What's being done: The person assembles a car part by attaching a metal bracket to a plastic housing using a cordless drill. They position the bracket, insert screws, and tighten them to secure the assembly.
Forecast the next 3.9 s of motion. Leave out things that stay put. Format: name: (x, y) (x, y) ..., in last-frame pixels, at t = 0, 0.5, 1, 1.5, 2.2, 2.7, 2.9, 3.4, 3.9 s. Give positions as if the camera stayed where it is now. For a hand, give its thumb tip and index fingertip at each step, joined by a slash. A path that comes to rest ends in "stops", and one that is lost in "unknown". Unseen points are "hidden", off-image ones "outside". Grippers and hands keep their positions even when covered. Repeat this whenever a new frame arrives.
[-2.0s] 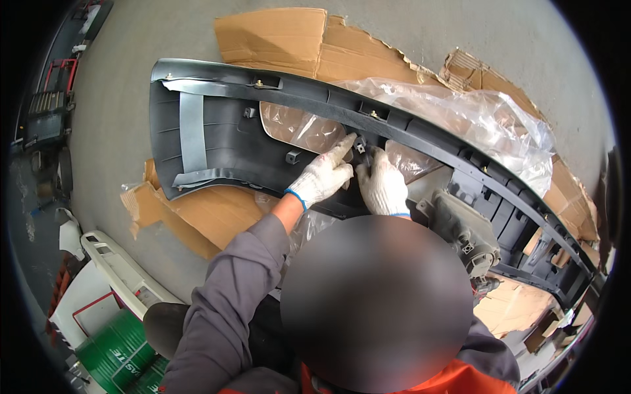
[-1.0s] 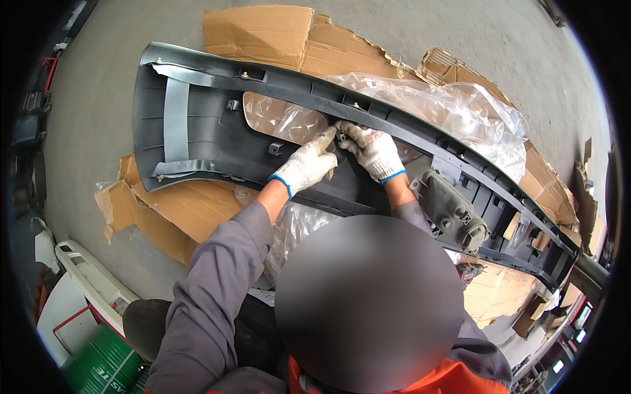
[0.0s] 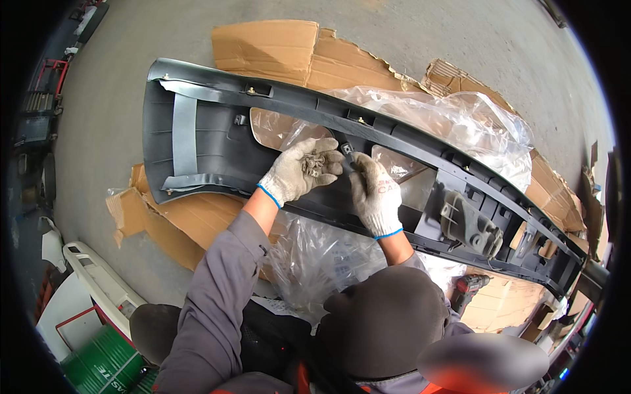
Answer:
handful of screws and clips: (314, 164) (314, 172) (315, 172) (316, 174) (317, 176) (315, 178) (317, 177) (318, 178) hidden
left hand: (310, 140)/(333, 144) (309, 147)/(338, 150) (304, 145)/(338, 149) (305, 145)/(335, 153) (304, 146)/(340, 153) (302, 148)/(338, 155) (305, 147)/(342, 155) (307, 150)/(338, 157) (312, 165)/(312, 170)
right hand: (353, 175)/(358, 156) (322, 188)/(331, 168) (330, 191)/(333, 178) (345, 179)/(348, 168) (346, 178)/(347, 167) (344, 179)/(341, 166) (343, 178)/(343, 161) (341, 181)/(338, 165) (317, 172)/(311, 155)

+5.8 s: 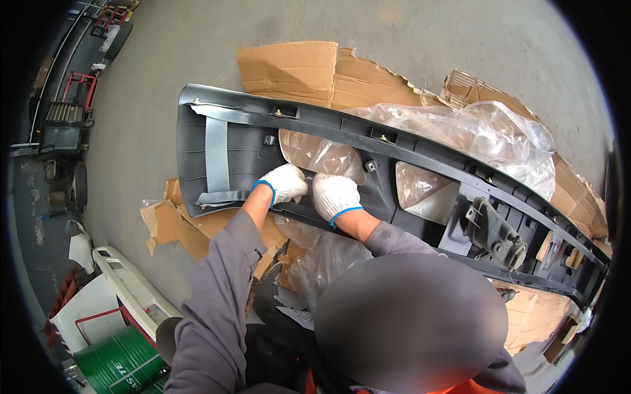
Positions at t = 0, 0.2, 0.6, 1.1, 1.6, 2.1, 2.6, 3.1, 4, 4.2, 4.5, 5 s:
grey fog lamp housing: (496, 233) (496, 233) (496, 233) (496, 233) (496, 233) (496, 233) (496, 233) (496, 229) (298, 154) (289, 154) (290, 152) (295, 150)
left hand: (304, 190)/(300, 197) (304, 189)/(298, 194) (307, 189)/(301, 192) (308, 188)/(302, 190) (309, 186)/(302, 187) (309, 187)/(302, 188) (312, 185)/(305, 184) (262, 161)/(260, 162) (182, 138)/(192, 133) (191, 138)/(199, 132) (197, 141)/(206, 135) (200, 144)/(208, 137)
right hand: (318, 186)/(323, 186) (324, 192)/(329, 193) (318, 179)/(317, 189) (319, 183)/(318, 191) (313, 182)/(314, 187) (318, 188)/(318, 189) (322, 186)/(328, 180) (498, 253)/(520, 219) (308, 169)/(298, 120) (293, 166)/(284, 119) (289, 163)/(279, 121) (294, 163)/(283, 122)

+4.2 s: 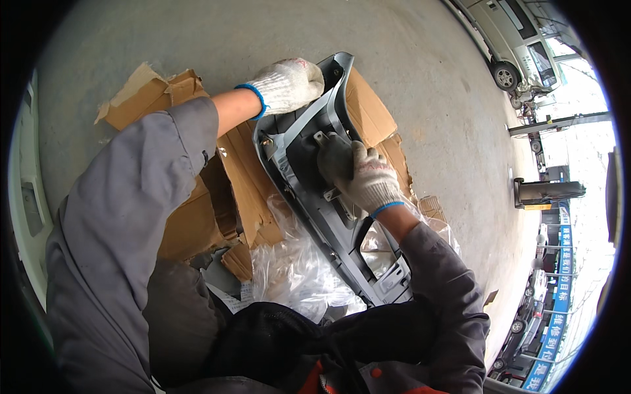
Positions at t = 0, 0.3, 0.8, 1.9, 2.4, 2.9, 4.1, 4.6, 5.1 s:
grey fog lamp housing: (340, 167) (338, 166) (338, 167) (341, 170) (341, 168) (346, 179) stops
left hand: (320, 89)/(313, 88) (318, 97)/(312, 95) (316, 99)/(309, 97) (316, 98)/(310, 97) (315, 100)/(309, 97) (314, 104)/(309, 101) (309, 197)/(297, 193) (301, 196)/(299, 192) (304, 193)/(300, 190)
right hand: (340, 178)/(360, 146) (335, 173)/(352, 142) (333, 174)/(350, 145) (346, 180)/(365, 144) (344, 178)/(362, 144) (356, 198)/(364, 188) (304, 211)/(315, 198) (321, 208)/(315, 200) (311, 201)/(307, 201)

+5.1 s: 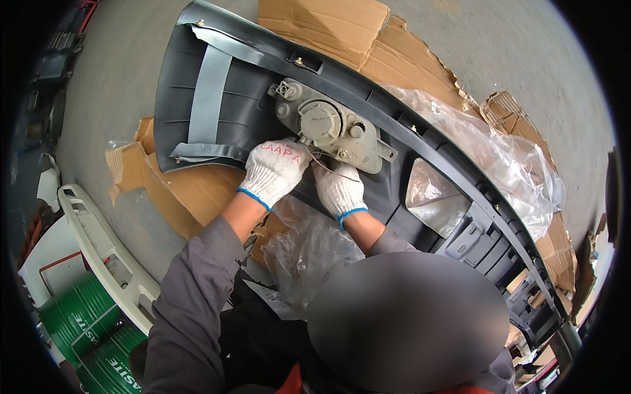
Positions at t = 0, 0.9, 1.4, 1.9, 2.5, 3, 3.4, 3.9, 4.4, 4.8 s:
red and black cordless drill: hidden hidden hidden (463, 317) (463, 317) (465, 318) (458, 316) (455, 330) stops
handful of screws and clips: hidden hidden hidden hidden hidden (293, 245) (326, 265) (356, 277) (347, 299) hidden
left hand: (302, 158)/(300, 155) (300, 158)/(297, 156) (299, 155)/(297, 154) (300, 156)/(294, 152) (302, 151)/(295, 151) (313, 219)/(320, 232) (340, 222)/(371, 257) (375, 238)/(407, 270) (375, 283)/(368, 294) (364, 251)/(368, 263)
right hand: (316, 163)/(318, 162) (356, 167)/(370, 112) (354, 166)/(369, 110) (376, 201)/(402, 178) (369, 177)/(404, 150) (449, 306)/(468, 309) (439, 317)/(459, 314) (377, 307)/(390, 295) (372, 309)/(387, 310) (396, 295)/(425, 280)

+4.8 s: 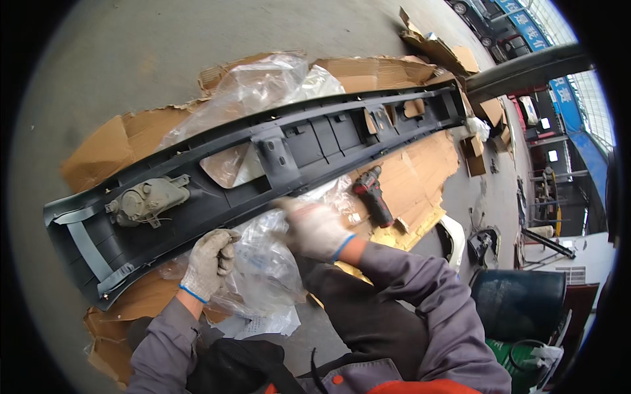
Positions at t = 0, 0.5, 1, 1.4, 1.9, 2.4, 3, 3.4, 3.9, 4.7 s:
red and black cordless drill: (372, 193) (374, 189) (316, 178) (261, 235) (256, 236) (247, 228) (214, 194) (198, 192) (174, 175) (177, 180)
small metal screw: hidden hidden hidden (216, 205) (215, 211) (213, 197) (197, 181) (192, 180) (177, 184) (178, 185)
left hand: (224, 234)/(236, 237) (225, 232)/(236, 239) (213, 202)/(225, 208) (203, 208)/(214, 211) (207, 206)/(218, 212) (206, 193)/(216, 196) (204, 180)/(204, 181) (205, 178)/(205, 178) (201, 189)/(202, 198) (200, 192)/(199, 193)
right hand: (283, 232)/(288, 204) (376, 204)/(388, 187) (322, 214)/(309, 196) (278, 258)/(260, 228) (272, 262)/(257, 229) (265, 250)/(254, 211) (237, 207)/(236, 183) (225, 204)/(227, 182) (209, 187)/(214, 177) (213, 182)/(215, 171)

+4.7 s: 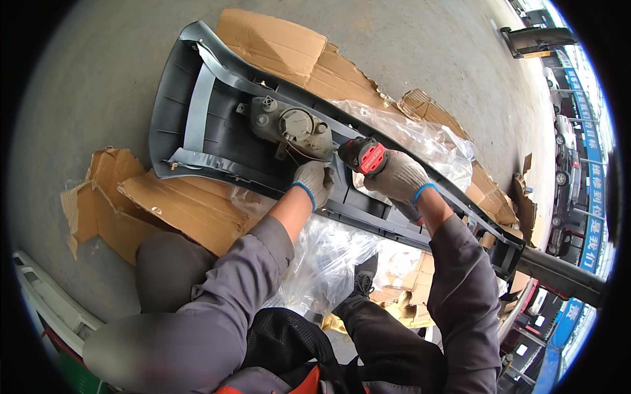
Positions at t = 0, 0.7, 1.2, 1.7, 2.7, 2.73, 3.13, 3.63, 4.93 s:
red and black cordless drill: (365, 157) (373, 151) (367, 149) (360, 155) (366, 154) (372, 160) (374, 171) (413, 157) hidden
small metal screw: (334, 148) (336, 148) (336, 148) (332, 149) (343, 157) (349, 160) (347, 163) hidden hidden
left hand: (326, 162)/(324, 162) (328, 161)/(326, 160) (328, 158)/(326, 160) (329, 155)/(327, 159) (328, 151)/(328, 159) (335, 150)/(333, 158) (328, 152)/(325, 160) (325, 156)/(327, 163) (337, 199)/(342, 203)
right hand: (371, 179)/(375, 171) (377, 173)/(381, 169) (378, 170)/(383, 158) (378, 164)/(379, 147) (381, 154)/(387, 142) (385, 159)/(390, 146) (382, 158)/(384, 147) (409, 175)/(408, 145) (342, 151)/(343, 142)

